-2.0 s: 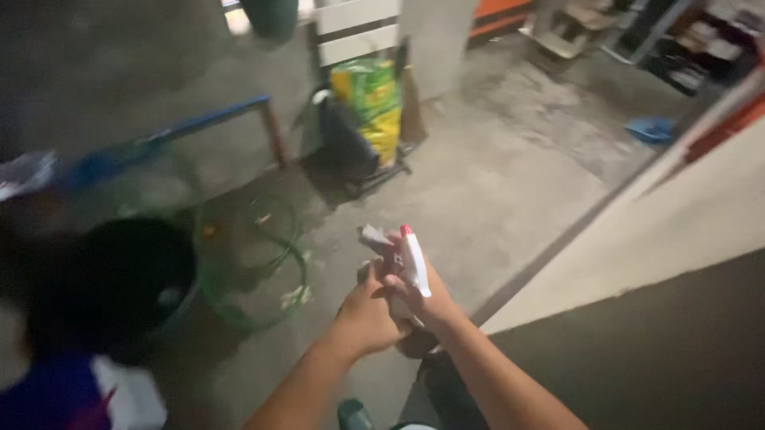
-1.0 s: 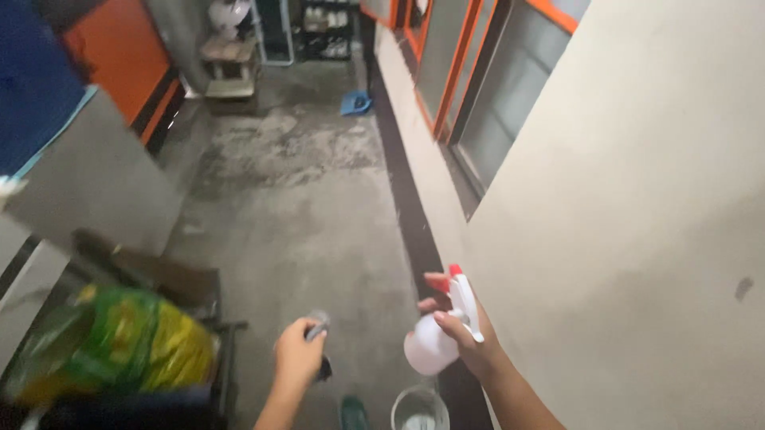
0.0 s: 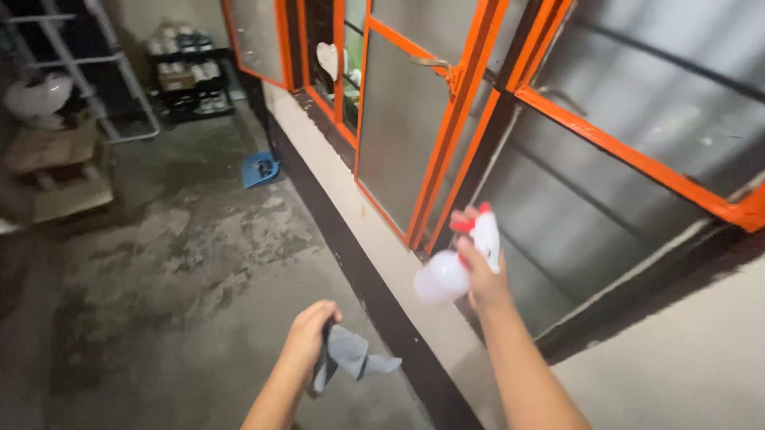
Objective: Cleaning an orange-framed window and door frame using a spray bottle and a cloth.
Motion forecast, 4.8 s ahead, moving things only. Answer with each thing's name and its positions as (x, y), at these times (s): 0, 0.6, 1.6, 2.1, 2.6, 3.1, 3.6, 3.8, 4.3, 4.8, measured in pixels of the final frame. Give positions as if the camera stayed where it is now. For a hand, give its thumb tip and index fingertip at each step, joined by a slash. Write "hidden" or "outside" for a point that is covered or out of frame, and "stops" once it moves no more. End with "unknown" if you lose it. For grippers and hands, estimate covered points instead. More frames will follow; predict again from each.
white spray bottle with red nozzle: (457, 263) (411, 139) (273, 110) (246, 92) (306, 135) (362, 160) (357, 161) (356, 161) (343, 158) (343, 158)
gray cloth: (348, 355) (329, 255) (277, 178) (247, 165) (274, 188) (356, 215) (355, 211) (354, 209) (384, 171) (430, 113)
orange-framed frosted window sash: (412, 90) (356, 33) outside outside (265, 5) stops
orange-framed frosted window sash: (480, 107) (480, 107) (480, 107) (480, 107) (480, 107) (480, 107) (480, 107) (480, 107) (480, 107) (435, 65)
left hand: (327, 307)/(336, 320) (328, 212)/(332, 223) (286, 131)/(290, 113) (243, 117)/(248, 114) (323, 184)/(317, 159) (376, 193)/(368, 176) (368, 188)/(360, 168) (365, 188)/(355, 166) (367, 207)/(343, 187) (489, 103)/(485, 83)
right hand: (462, 245)/(471, 211) (424, 135)/(440, 105) (285, 128)/(290, 91) (250, 95)/(261, 59) (310, 153)/(316, 132) (387, 203)/(393, 191) (389, 210)/(392, 204) (395, 208)/(398, 204) (449, 181)/(445, 180) (515, 92)/(524, 80)

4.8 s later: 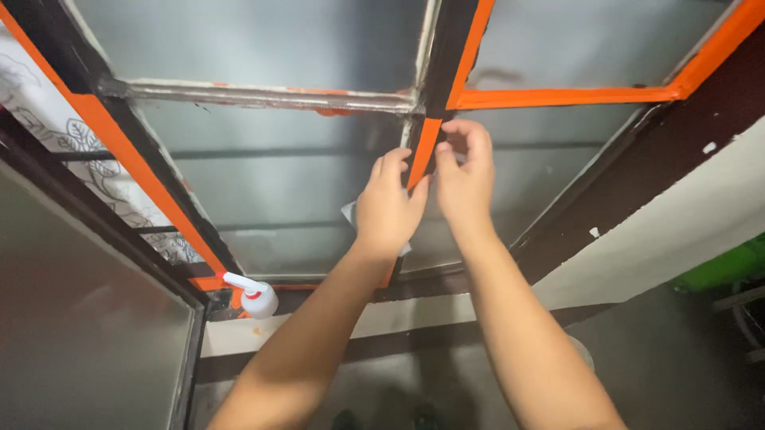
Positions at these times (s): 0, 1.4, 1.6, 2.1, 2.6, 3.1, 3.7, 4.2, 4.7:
white spray bottle with red nozzle: (256, 296) (291, 267) (293, 276) (342, 351) outside (304, 359) (353, 324) (372, 356) outside
gray cloth: (354, 216) (315, 316) (316, 339) (302, 352) (286, 368) (265, 388) (349, 386) (374, 420) hidden
orange-framed frosted window sash: (281, 113) (336, 130) (330, 134) (270, 188) outside outside stops
orange-framed frosted window sash: (556, 119) (556, 119) (556, 119) (556, 119) (556, 119) (548, 175) (511, 157) (501, 191) (514, 209)
left hand: (426, 175)/(405, 149) (309, 279)/(276, 264) (315, 285)/(278, 275) (365, 364)/(339, 338) (257, 406)/(201, 391) (337, 362)/(308, 337) (377, 331)/(348, 300) (391, 358)/(360, 330) outside/(465, 396)
right hand: (443, 144)/(448, 128) (450, 173)/(464, 174) (438, 181)/(450, 175) (360, 265)/(361, 259) outside (389, 251)/(392, 237) (387, 287)/(390, 279) (427, 382)/(425, 369) (448, 421)/(456, 350)

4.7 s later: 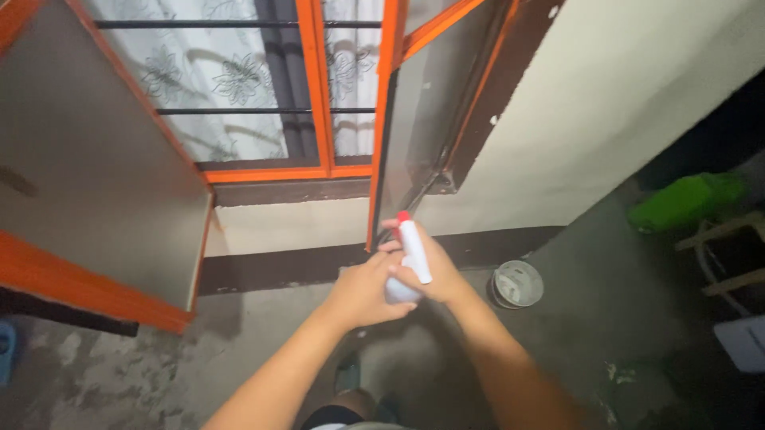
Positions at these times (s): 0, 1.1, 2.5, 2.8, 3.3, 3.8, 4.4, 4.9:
white spray bottle with red nozzle: (408, 269) (382, 211) outside outside (593, 52) (538, 220) (453, 242) (438, 248)
gray cloth: hidden (333, 254) (450, 217) (421, 224) (443, 258) (469, 269) (373, 275) (361, 280)
orange-framed frosted window sash: (430, 78) (430, 78) outside (464, 4) (463, 45) (505, 54) (405, 81) (419, 77)
left hand: (411, 308)/(406, 254) (320, 194)/(327, 195) (421, 143)/(421, 136) (398, 169)/(399, 162) (410, 190)/(413, 187) (444, 210)/(448, 209) (344, 221)/(349, 219) (334, 227)/(340, 225)
right hand: (391, 272)/(395, 218) (374, 203)/(365, 167) outside outside (599, 21)/outside (526, 204)/(512, 181) (447, 224)/(441, 207) (432, 228)/(432, 217)

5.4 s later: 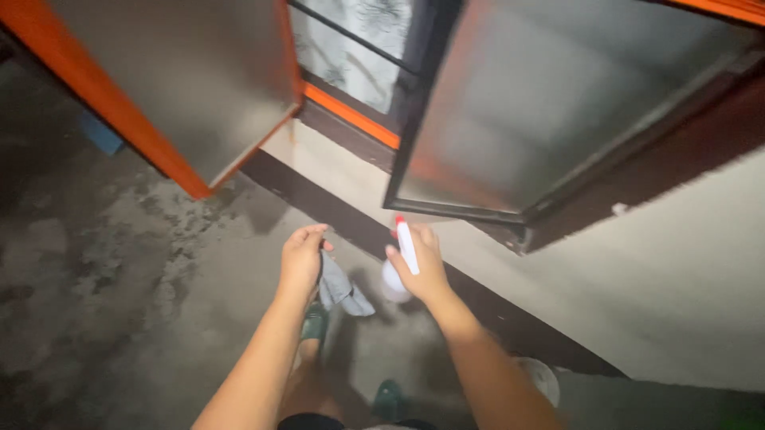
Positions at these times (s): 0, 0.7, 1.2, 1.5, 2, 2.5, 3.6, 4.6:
white spray bottle with red nozzle: (400, 265) (369, 124) (375, 128) (382, 132) stops
gray cloth: (341, 288) (305, 209) (308, 179) (308, 158) (471, 171) outside hidden outside
orange-framed frosted window sash: (550, 96) (550, 96) (550, 96) (550, 96) (550, 96) (730, 25) outside outside
left hand: (319, 230)/(328, 229) (287, 194)/(290, 179) (289, 192)/(294, 160) (312, 196)/(318, 166) (464, 167)/(471, 137) outside outside outside
right hand: (390, 252)/(397, 225) (363, 118)/(387, 96) (377, 128)/(395, 109) (354, 175)/(346, 173) (502, 163)/(468, 150) outside unknown

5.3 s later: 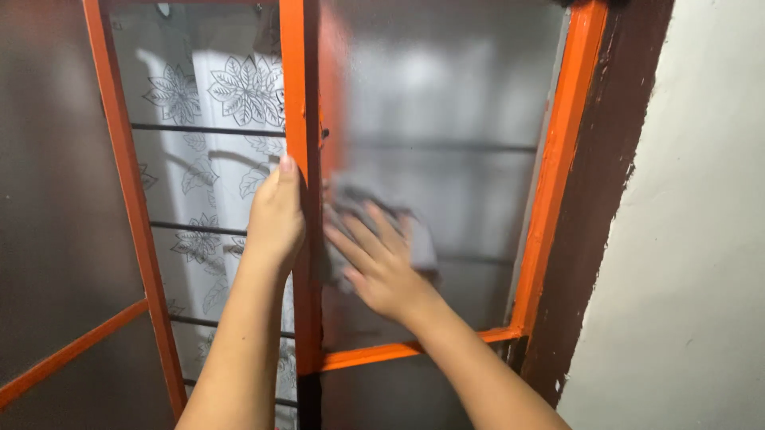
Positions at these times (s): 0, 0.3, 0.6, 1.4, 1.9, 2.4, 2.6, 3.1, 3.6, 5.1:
gray cloth: (377, 227) (506, 132) (345, 7) (442, 6) (308, 81) (390, 38) (375, 78) (384, 272) (475, 332) (478, 207)
orange-framed frosted window sash: (424, 245) (421, 244) (429, 237) (398, 222) (440, 215) (484, 237) (493, 247) (489, 284) (425, 304) (358, 301)
left hand: (282, 158)/(315, 178) (281, 177)/(314, 194) (286, 185)/(311, 203) (247, 176)/(278, 199) (216, 159)/(309, 145) (268, 211)/(343, 202) (273, 214)/(346, 203) (271, 226)/(343, 213) (282, 316)/(313, 323) (363, 295)/(365, 261)
right hand: (350, 259)/(341, 219) (466, 122)/(483, 118) (307, 24)/outside outside/(397, 28) (271, 140)/(282, 65) (352, 82)/(376, 23) (350, 100)/(383, 46) (343, 310)/(344, 257) (458, 357)/(446, 334) (432, 207)/(459, 176)

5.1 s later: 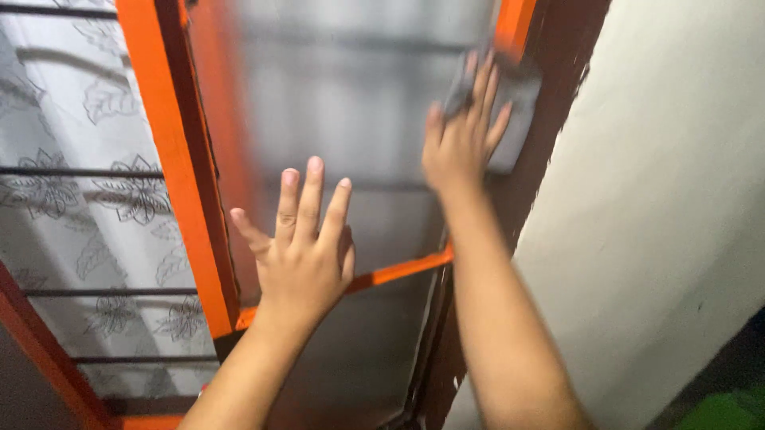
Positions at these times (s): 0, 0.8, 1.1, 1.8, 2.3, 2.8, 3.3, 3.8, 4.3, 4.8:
gray cloth: (496, 107) outside outside outside (351, 164) (338, 39) (389, 229) (376, 108) (544, 75) (314, 45)
orange-framed frosted window sash: (341, 221) (330, 157) (372, 161) (412, 156) (412, 159) (436, 170) (398, 176) (406, 192) (392, 191) (306, 135)
left hand: (342, 226)/(342, 185) (308, 178)/(300, 141) (285, 175)/(252, 127) (262, 123)/(273, 103) (255, 107)/(269, 79) (251, 138)/(310, 131) (273, 133)/(239, 95) (246, 158)/(280, 156) (251, 118)/(281, 141) (130, 110)/(177, 140)
right hand: (433, 106)/(475, 59) outside (304, 81)/outside outside (351, 201)/(332, 181) (299, 106)/(314, 41) (383, 262)/(367, 245) (349, 142)/(366, 90) (472, 75)/(517, 34) (284, 112)/(258, 43)

